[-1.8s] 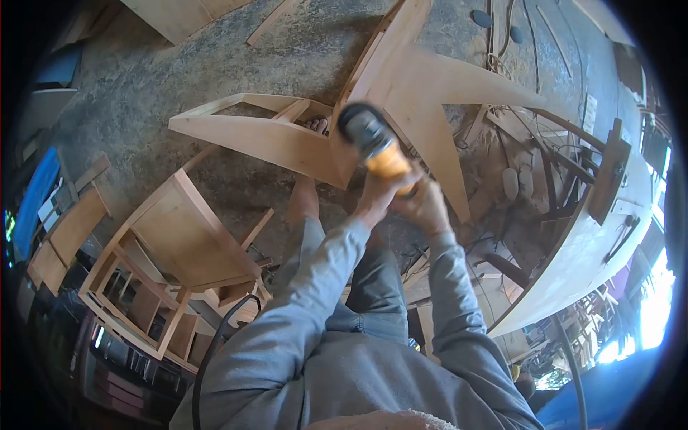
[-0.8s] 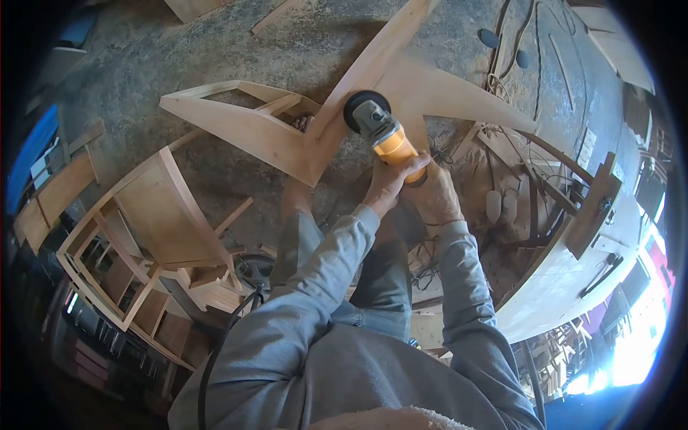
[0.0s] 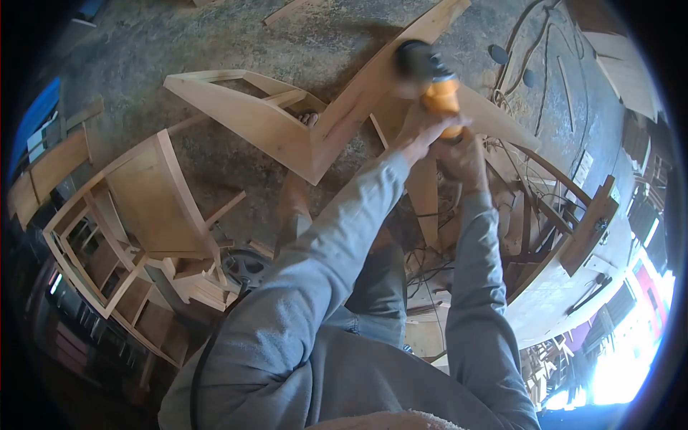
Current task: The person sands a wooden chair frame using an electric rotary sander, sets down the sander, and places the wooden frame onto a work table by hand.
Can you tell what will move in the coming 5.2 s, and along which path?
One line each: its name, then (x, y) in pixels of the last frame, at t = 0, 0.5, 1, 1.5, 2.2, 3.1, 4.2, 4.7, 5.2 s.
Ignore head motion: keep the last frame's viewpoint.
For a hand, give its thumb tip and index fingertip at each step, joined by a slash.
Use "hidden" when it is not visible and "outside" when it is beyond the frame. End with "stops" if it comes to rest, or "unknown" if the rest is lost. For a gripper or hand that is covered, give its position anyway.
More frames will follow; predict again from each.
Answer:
orange electric rotary sander: (435, 88) (331, 198) (398, 109) (346, 167) (455, 43) (345, 150) (422, 85) (465, 59) (364, 169)
left hand: (468, 122)/(455, 112) (370, 207)/(366, 194) (438, 133)/(424, 123) (384, 185)/(379, 172) (484, 67)/(469, 60) (379, 170)/(372, 157) (458, 114)/(447, 107) (493, 93)/(480, 82) (400, 191)/(391, 174)
right hand: (430, 140)/(438, 129) (358, 226)/(362, 197) (410, 159)/(419, 141) (365, 205)/(377, 175) (448, 89)/(454, 84) (359, 193)/(372, 165) (430, 132)/(440, 116) (459, 106)/(462, 100) (382, 211)/(393, 179)

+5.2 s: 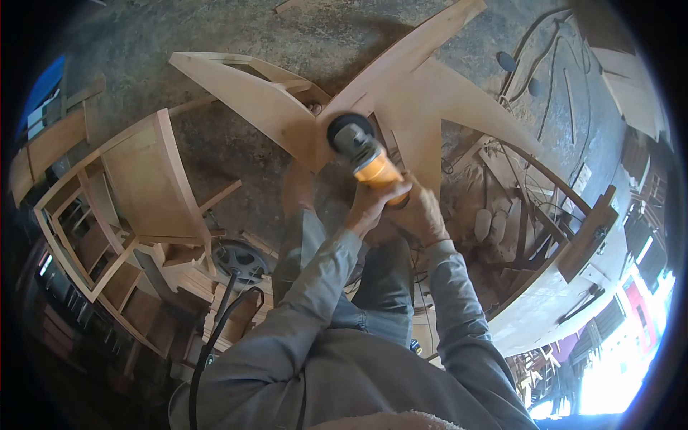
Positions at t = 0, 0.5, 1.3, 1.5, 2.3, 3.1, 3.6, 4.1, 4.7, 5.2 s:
orange electric rotary sander: (369, 160) (377, 150) (517, 127) (495, 168) (425, 177) (387, 167) (410, 240) (409, 232) (406, 108) (415, 240)
left hand: (405, 185)/(396, 167) (414, 173)/(406, 159) (389, 131)/(357, 89) (368, 153)/(349, 108) (339, 205)/(349, 156) (392, 200)/(385, 185) (406, 267)/(403, 253) (401, 260)/(403, 245) (413, 145)/(401, 135) (402, 270)/(404, 250)
right hand: (385, 204)/(397, 173) (395, 195)/(404, 167) (487, 158)/(489, 157) (463, 200)/(465, 198) (380, 205)/(392, 203) (349, 196)/(370, 193) (375, 253)/(389, 252) (370, 245)/(385, 242) (366, 141)/(389, 139) (372, 245)/(387, 242)

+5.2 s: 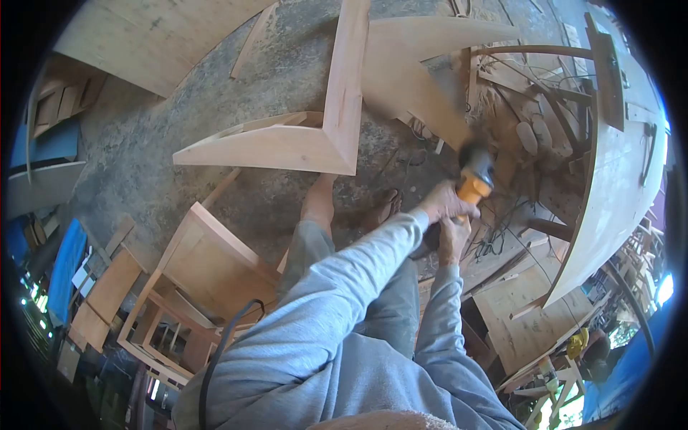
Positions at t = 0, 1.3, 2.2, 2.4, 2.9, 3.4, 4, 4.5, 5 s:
orange electric rotary sander: (474, 181) (373, 143) (503, 44) (524, 49) (433, 99) (399, 160) (593, 241) (624, 275) (617, 242)
left hand: (478, 214)/(471, 196) (407, 157)/(395, 150) (517, 70)/(505, 67) (541, 67)/(523, 58) (434, 116)/(442, 116) (412, 186)/(428, 167) (598, 277)/(584, 244) (575, 306)/(569, 279) (492, 241)/(480, 228)
right hand: (441, 209)/(452, 200) (385, 188)/(397, 157) (497, 81)/(501, 73) (512, 84)/(519, 82) (436, 160)/(435, 148) (412, 246)/(401, 226) (542, 287)/(562, 272) (596, 289)/(595, 288) (599, 248)/(595, 241)

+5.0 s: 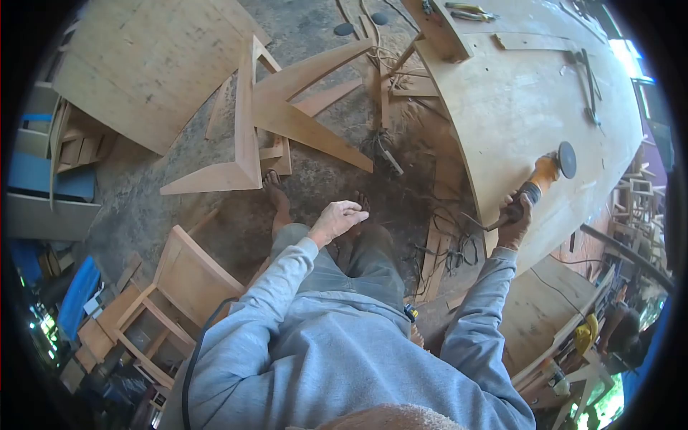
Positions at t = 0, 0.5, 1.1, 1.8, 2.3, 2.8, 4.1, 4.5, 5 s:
wooden chair frame: (251, 124) (251, 124) (251, 124) (251, 124) (268, 132) (265, 129) (253, 122) (253, 124) (281, 143)
left hand: (364, 215)/(359, 210) (347, 224)/(343, 223) (315, 229)/(314, 232) (201, 212)/(214, 216) (170, 191)/(187, 187) (176, 189)/(183, 196) (259, 44)/(245, 43) (246, 90)/(233, 84) (155, 202)/(168, 215)
right hand: (524, 195)/(519, 192) (527, 191)/(515, 195) (521, 194)/(513, 202) (519, 207)/(521, 215) (368, 217)/(381, 222) (302, 222)/(316, 230) (285, 127)/(305, 113) (284, 128)/(304, 113) (283, 131)/(300, 109)

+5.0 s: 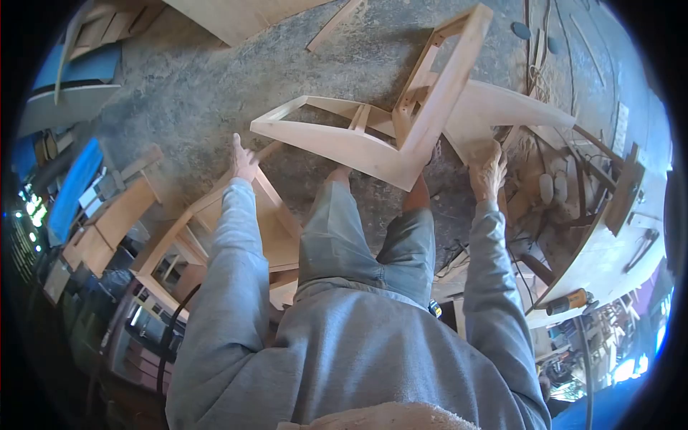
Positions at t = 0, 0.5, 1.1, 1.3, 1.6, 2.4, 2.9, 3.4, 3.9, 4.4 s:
wooden chair frame: (425, 124) (418, 124) (431, 106) (444, 97) (455, 97) (508, 191) (483, 205) (488, 197) (494, 199) (492, 191)
left hand: (234, 134)/(241, 147) (256, 116)/(281, 107) (205, 79)/(236, 68) (133, 65)/(187, 25) (548, 428)/(644, 208) (619, 195)/(553, 62) (626, 168)/(598, 131) (536, 84)/(541, 41) (553, 75)/(544, 55) (576, 106)/(579, 88)
right hand: (470, 155)/(496, 144) (408, 156)/(427, 155) (432, 142)/(442, 146) (471, 162)/(462, 154) (514, 206)/(525, 186) (538, 383)/(546, 352) (486, 372)/(490, 345) (499, 372)/(506, 346) (498, 367)/(505, 352) (508, 359)/(514, 347)

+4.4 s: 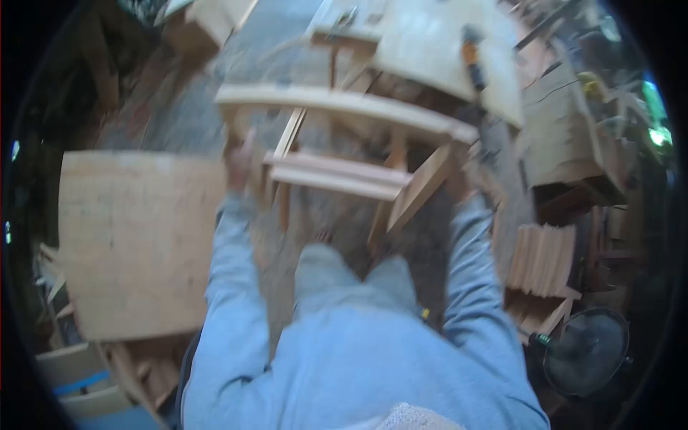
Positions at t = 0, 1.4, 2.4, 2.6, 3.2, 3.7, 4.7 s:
wooden chair frame: (342, 167) (325, 163) (600, 309) (635, 198) (641, 124) (616, 78) outside
left hand: (251, 133)/(245, 128) (274, 198)/(287, 192) (536, 254)/(579, 180) (593, 102)/(616, 94) (622, 87)/(630, 76) (599, 62)/(599, 45) outside
right hand: (453, 137)/(449, 132) (398, 99)/(436, 87) unknown

